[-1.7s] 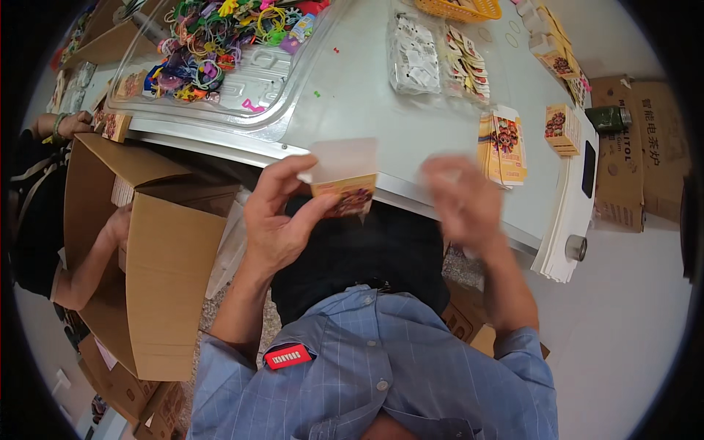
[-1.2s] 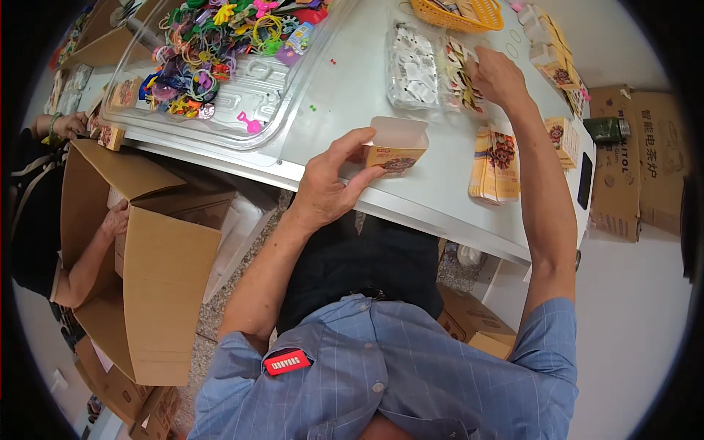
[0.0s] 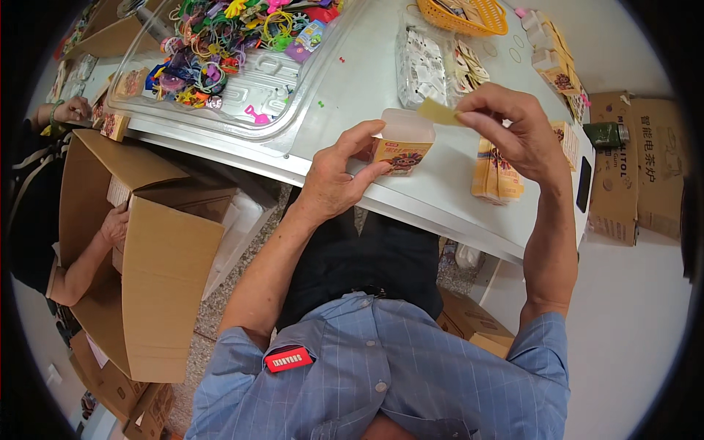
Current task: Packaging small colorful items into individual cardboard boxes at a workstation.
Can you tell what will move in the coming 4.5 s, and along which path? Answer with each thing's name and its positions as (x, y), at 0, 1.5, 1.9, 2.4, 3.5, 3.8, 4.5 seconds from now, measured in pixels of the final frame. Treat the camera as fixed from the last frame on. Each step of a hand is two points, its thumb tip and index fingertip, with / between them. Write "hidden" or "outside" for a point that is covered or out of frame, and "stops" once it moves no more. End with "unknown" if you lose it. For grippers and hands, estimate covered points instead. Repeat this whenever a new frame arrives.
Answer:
card with purple figure: hidden hidden (500, 4) (427, 100) (404, 140) (404, 140) hidden
left hand: (386, 169)/(379, 123) (388, 176)/(384, 137) (385, 174)/(379, 135) (385, 173)/(378, 129) (387, 173)/(379, 124) (386, 173)/(378, 123) unknown
right hand: (468, 115)/(465, 112) (471, 19)/(478, 16) (503, 19)/outside (446, 105)/(453, 69) (439, 98)/(451, 95) (451, 90)/(457, 96) (447, 119)/(441, 112)

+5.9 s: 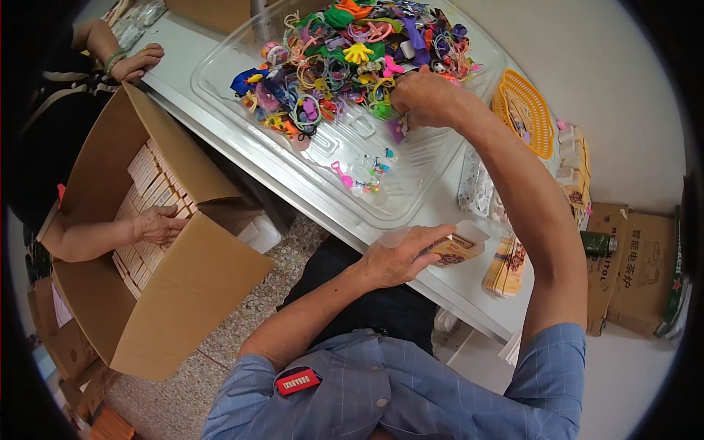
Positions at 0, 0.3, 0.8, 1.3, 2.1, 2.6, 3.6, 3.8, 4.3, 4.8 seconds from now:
purple and blue toy packet: (398, 125) (373, 110) (372, 126) (375, 110) (381, 144) (509, 178) (462, 237) (456, 235) (455, 241) (453, 247)
right hand: (415, 120)/(409, 110) (387, 120)/(381, 102) (381, 128)/(372, 114) (387, 120)/(383, 109) (403, 149)/(403, 134) (489, 193)/(493, 184) (484, 244)/(483, 233) (472, 247)/(469, 236) (469, 256)/(457, 240) (480, 253)/(477, 239)

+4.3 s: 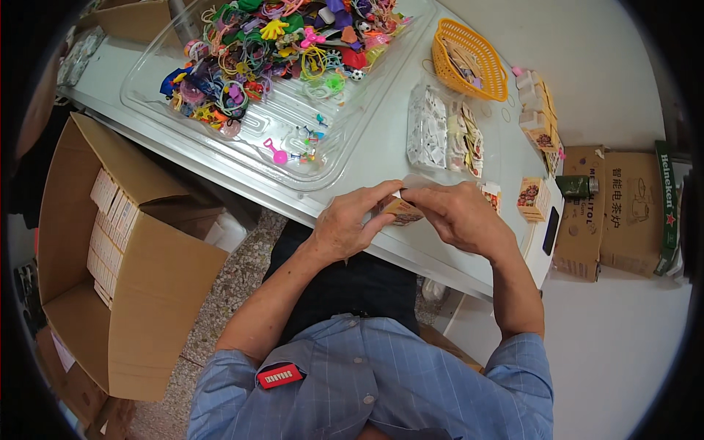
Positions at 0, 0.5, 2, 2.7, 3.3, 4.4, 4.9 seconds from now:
small orange printed box: (400, 208) (409, 208) (391, 224) (390, 227) (396, 222) (530, 197) (528, 200)
left hand: (389, 219)/(395, 181) (387, 220)/(403, 187) (399, 208)/(402, 203) (392, 213)/(402, 205) (381, 214)/(388, 203) (387, 210)/(385, 196) (390, 219)/(388, 193)
right hand: (426, 211)/(409, 196) (441, 206)/(435, 192) (415, 217)/(412, 206) (416, 220)/(411, 209) (397, 235)/(416, 202) (524, 197)/(537, 199) (506, 227)/(502, 224)

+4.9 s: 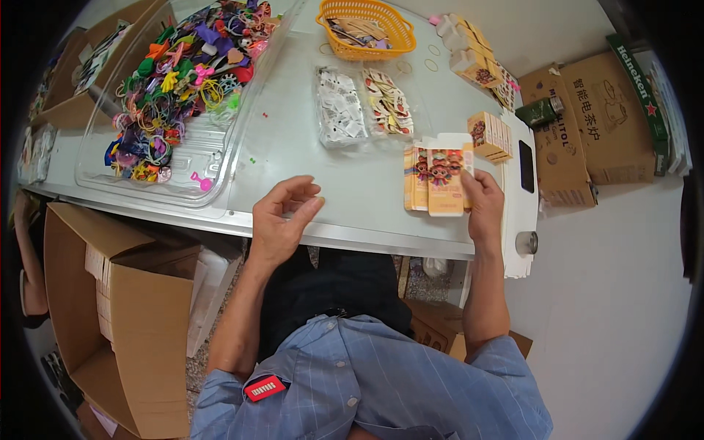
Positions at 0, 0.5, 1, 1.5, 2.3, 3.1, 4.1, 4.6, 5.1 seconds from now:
small orange printed box: (445, 176) (320, 244) (283, 278) (289, 295) (294, 299) (287, 290) (300, 301) (293, 289) (304, 284)
left hand: (321, 206)/(313, 182) (354, 276)/(346, 205) (277, 284)/(255, 266) (284, 291)/(282, 277) (285, 283)/(287, 274) (270, 294)/(270, 282) (289, 311)/(275, 291) (285, 300)/(270, 280) (294, 294)/(282, 274)
right hand: (463, 175)/(460, 174) (347, 250)/(334, 238) (300, 273)/(294, 251) (305, 273)/(301, 267) (308, 271)/(302, 266) (307, 290)/(299, 275) (314, 295)/(310, 280) (321, 288)/(318, 269) (409, 106)/(401, 76)

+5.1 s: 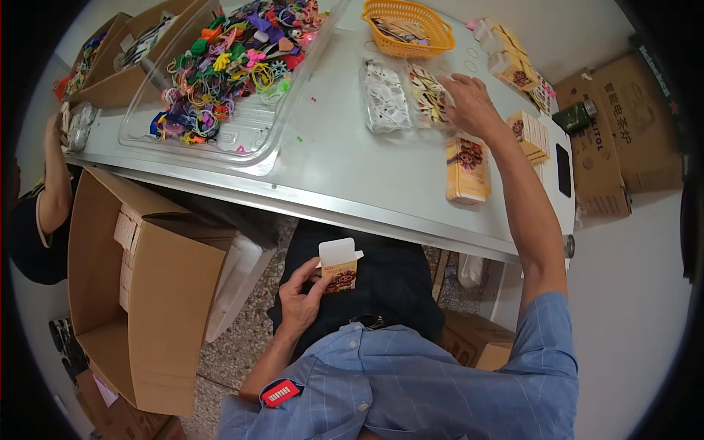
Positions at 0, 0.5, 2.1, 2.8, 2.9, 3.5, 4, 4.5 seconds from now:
small orange printed box: (339, 271) (336, 258) (375, 179) (379, 175) stops
card with dark red stripe: hidden hidden (391, 122) (381, 157) (380, 156) hidden hidden hidden
left hand: (327, 280)/(317, 259) (323, 277)/(311, 253) (360, 184)/(353, 152) (364, 181)/(355, 149) stops
right hand: (451, 102)/(442, 73) (427, 84)/(424, 65) (402, 129)/(412, 94) (457, 110)/(453, 99) (454, 105)/(451, 99) (407, 144)/(404, 138) (395, 101)/(399, 92) (396, 95)/(400, 99)

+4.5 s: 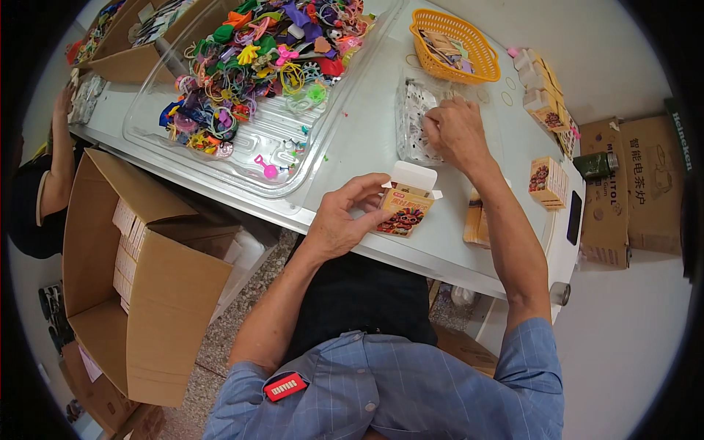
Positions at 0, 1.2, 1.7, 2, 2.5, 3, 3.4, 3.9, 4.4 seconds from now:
pale green plastic ring toy: (300, 101) (300, 101) (300, 101) (300, 101) (300, 101) (300, 101) (306, 102) (314, 113) (319, 121)
left hand: (389, 215)/(388, 179) (390, 214)/(389, 178) (391, 213)/(388, 177) (392, 214)/(389, 178) (391, 214)/(390, 178) (394, 216)/(394, 183) (397, 220)/(400, 186) stops
right hand: (433, 124)/(435, 127) (438, 130)/(445, 130) (442, 164)/(436, 157) (428, 197)/(422, 187) (432, 202)/(433, 190) (431, 184)/(431, 171) (311, 105)/(304, 91) (317, 102)/(315, 94) (323, 118)/(318, 104)

